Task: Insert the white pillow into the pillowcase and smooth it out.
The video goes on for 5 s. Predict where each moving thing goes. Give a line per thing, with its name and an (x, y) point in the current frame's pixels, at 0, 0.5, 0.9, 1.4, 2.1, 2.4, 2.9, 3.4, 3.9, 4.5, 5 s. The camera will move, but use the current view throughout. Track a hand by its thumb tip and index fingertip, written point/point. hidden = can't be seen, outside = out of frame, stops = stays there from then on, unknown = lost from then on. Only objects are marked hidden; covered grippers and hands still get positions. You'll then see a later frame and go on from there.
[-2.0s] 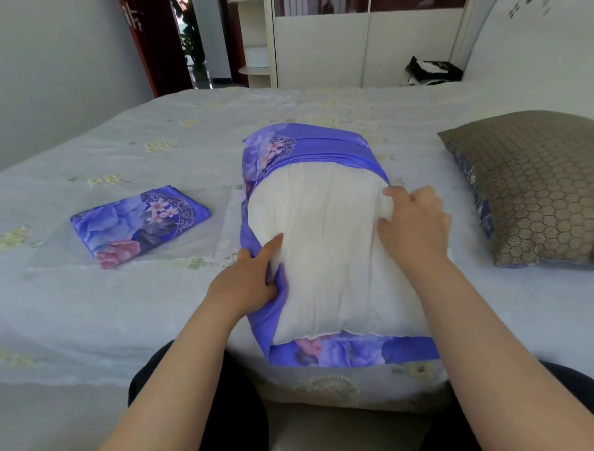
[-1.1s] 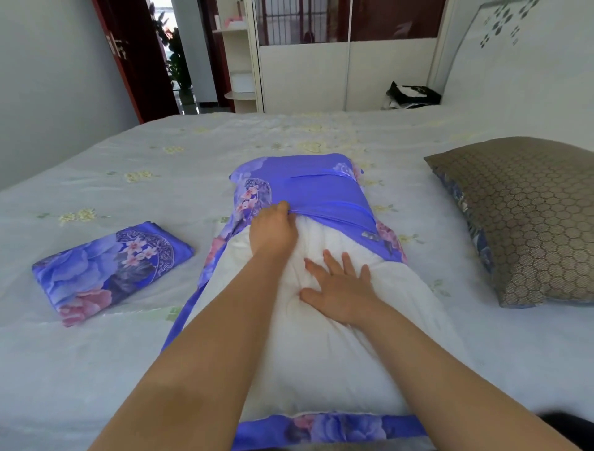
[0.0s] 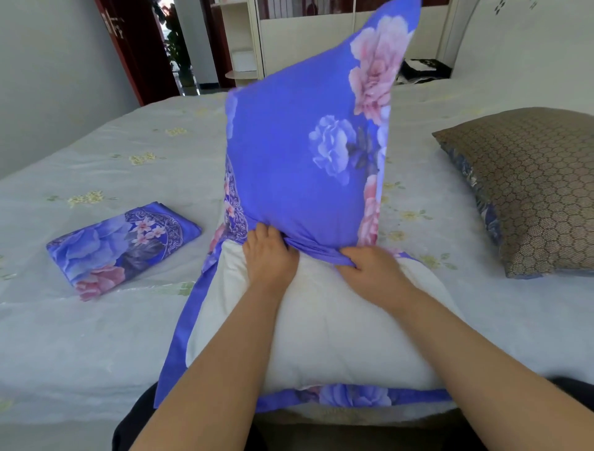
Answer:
white pillow: (320, 298) (323, 298) (317, 289) (323, 292) (327, 281) (333, 297) (334, 282) (349, 272) (363, 273) (380, 279) (398, 272)
purple floral pillowcase: (306, 172) (301, 180) (322, 182) (313, 205) (313, 200) (315, 206) (313, 204) (317, 200) (319, 210) (326, 218) (326, 218)
left hand: (284, 244)/(278, 242) (292, 246)/(288, 250) (239, 232)/(238, 223) (235, 262)/(239, 240) (254, 238)/(265, 225) (246, 264)/(254, 255) (279, 264)/(259, 257) (296, 268)/(283, 244) (256, 304)/(239, 328) (316, 269)/(321, 264) (348, 270)/(344, 242)
right hand: (333, 258)/(346, 272) (348, 244)/(354, 259) (364, 245)/(368, 255) (405, 252)/(398, 240) (398, 249)/(397, 252) (419, 264)/(416, 257) (385, 227)/(412, 244) (392, 222)/(407, 196) (265, 328)/(278, 264) (327, 305)/(327, 302) (340, 298)/(369, 270)

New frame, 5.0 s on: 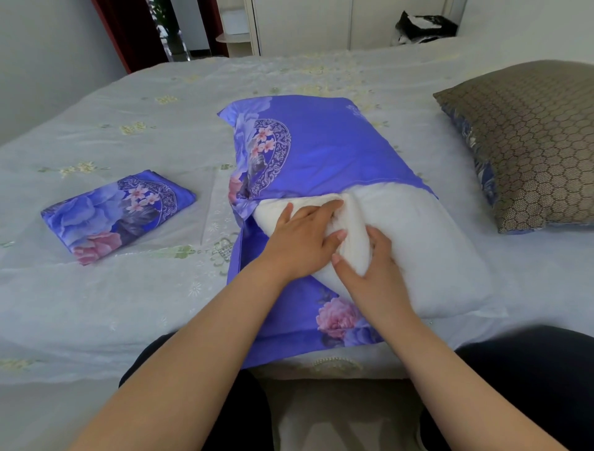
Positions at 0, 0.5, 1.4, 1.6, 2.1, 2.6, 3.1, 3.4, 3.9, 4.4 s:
white pillow: (390, 228) (371, 215) (340, 204) (349, 199) (352, 194) (357, 191) (351, 203) (358, 219) (403, 234) (372, 212)
purple floral pillowcase: (320, 172) (320, 172) (331, 247) (336, 242) (357, 232) (341, 226) (333, 236) (331, 225) (332, 192) (321, 218)
left hand: (341, 227)/(337, 201) (293, 219)/(287, 209) (269, 223)/(266, 207) (312, 237)/(295, 228) (368, 227)/(345, 236) (411, 233)/(386, 233) (424, 242)/(403, 234) (295, 228)/(286, 230) (313, 193)/(332, 190) (293, 217)/(284, 217)
right hand: (332, 254)/(362, 227) (324, 245)/(321, 185) (332, 191)/(327, 153) (338, 186)/(331, 149) (340, 172)/(334, 140) (339, 171)/(326, 142) (337, 190)/(317, 161) (342, 207)/(324, 191) (355, 232)/(337, 220) (374, 261)/(382, 197)

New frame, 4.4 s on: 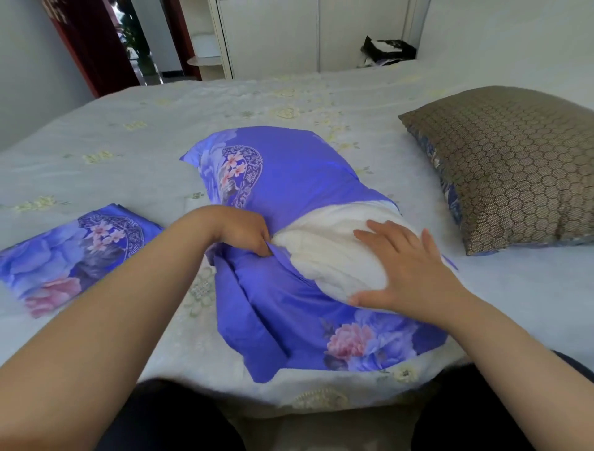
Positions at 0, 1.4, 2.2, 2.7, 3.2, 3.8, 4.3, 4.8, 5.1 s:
white pillow: (343, 246) (304, 188) (293, 190) hidden hidden hidden hidden (247, 193) (245, 198)
purple floral pillowcase: (288, 265) (299, 262) (294, 254) (302, 237) (309, 239) (317, 253) (290, 240) (254, 225) (258, 230)
left hand: (265, 253)/(255, 255) (264, 189)/(251, 155) (309, 215)/(300, 250) (283, 217)/(296, 205) (279, 228)/(278, 227) (295, 267)/(269, 259) (210, 220)/(200, 246) (345, 270)/(329, 236) (312, 256)/(299, 262)
right hand: (348, 298)/(353, 230) (321, 254)/(322, 235) (332, 199)/(307, 157) (334, 233)/(322, 243) (355, 221)/(360, 220) (362, 259)/(391, 255) (352, 205)/(350, 171) (351, 241)/(358, 236) (346, 296)/(358, 278)

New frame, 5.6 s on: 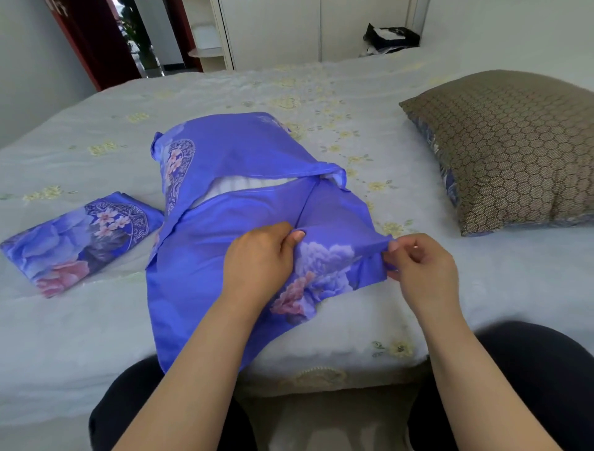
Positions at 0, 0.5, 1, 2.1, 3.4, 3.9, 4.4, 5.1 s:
white pillow: (241, 185) (250, 187) (257, 189) (259, 191) (282, 179) (274, 175) (281, 181) (276, 199)
purple floral pillowcase: (260, 214) (257, 220) (256, 221) (277, 221) (289, 217) (279, 215) (275, 210) (279, 221)
left hand: (299, 228)/(282, 248) (322, 258)/(330, 232) (320, 288)/(318, 289) (299, 229)/(288, 210) (255, 259)/(235, 245) (237, 262)/(236, 264) (247, 228)/(240, 248) (238, 245)/(232, 255)
right hand: (390, 241)/(388, 249) (374, 242)/(369, 260) (350, 252)/(344, 249) (388, 272)/(379, 266) (373, 231)/(372, 207) (281, 257)/(288, 258) (264, 260)/(282, 248) (255, 253)/(267, 251)

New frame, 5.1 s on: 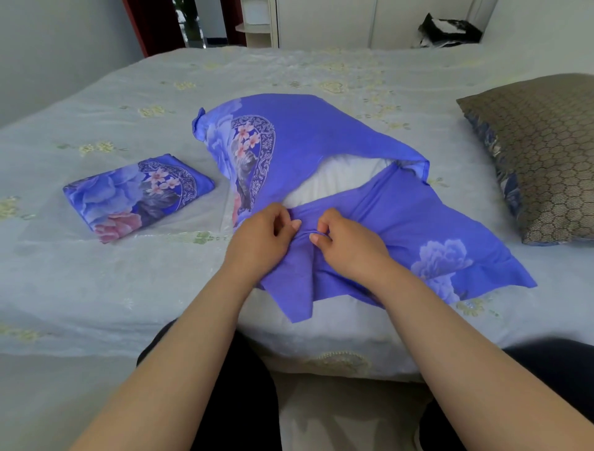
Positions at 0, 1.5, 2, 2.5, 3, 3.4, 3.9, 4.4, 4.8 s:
white pillow: (339, 177) hidden hidden (361, 169) (365, 181) (368, 191) (377, 173) (362, 161) (356, 169)
purple floral pillowcase: (339, 200) (309, 213) (312, 210) (316, 212) (348, 225) (358, 232) (362, 225) (357, 224) (354, 222)
left hand: (294, 218)/(286, 228) (270, 288)/(238, 299) (259, 295)/(251, 280) (253, 230)/(250, 238) (265, 264)/(246, 235) (360, 217)/(353, 175) (358, 214)/(353, 178) (309, 178)/(309, 183) (293, 187)/(286, 178)
right hand: (311, 228)/(321, 228) (276, 209)/(286, 164) (310, 162)/(332, 162) (368, 190)/(400, 198) (417, 237)/(445, 206) (372, 211)/(370, 196) (394, 170)/(395, 168) (390, 183)/(406, 186) (426, 184)/(441, 186)

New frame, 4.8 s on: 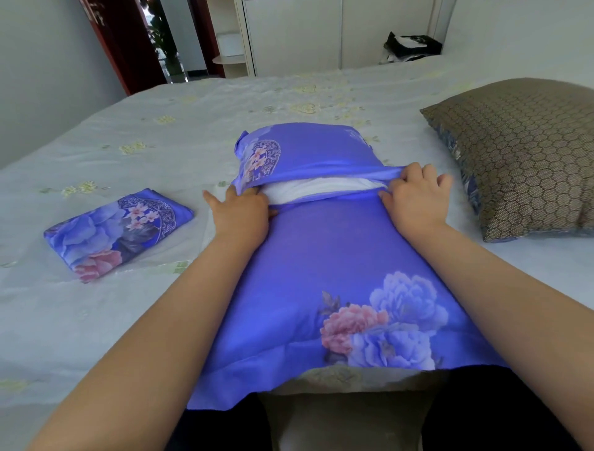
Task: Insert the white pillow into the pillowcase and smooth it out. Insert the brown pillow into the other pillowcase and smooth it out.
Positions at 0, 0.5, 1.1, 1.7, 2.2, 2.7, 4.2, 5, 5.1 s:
white pillow: (320, 188) (317, 192) (318, 187) (355, 182) hidden hidden hidden hidden hidden
purple floral pillowcase: (325, 237) (323, 238) (322, 239) (322, 242) (315, 241) (328, 241) (321, 247) (161, 18) (110, 17)
left hand: (262, 210)/(256, 202) (227, 220)/(227, 213) (233, 206)/(224, 212) (301, 205)/(298, 184) (264, 196)/(266, 177) (263, 217)/(265, 216) (272, 222)/(268, 236) (179, 173)/(186, 175) (166, 180)/(174, 183)
right hand: (388, 195)/(402, 195) (410, 200)/(417, 194) (386, 197)/(396, 184) (325, 214)/(323, 189) (339, 200)/(344, 166) (416, 194)/(405, 172) (364, 210)/(371, 237) (169, 37)/outside (152, 96)/(129, 37)

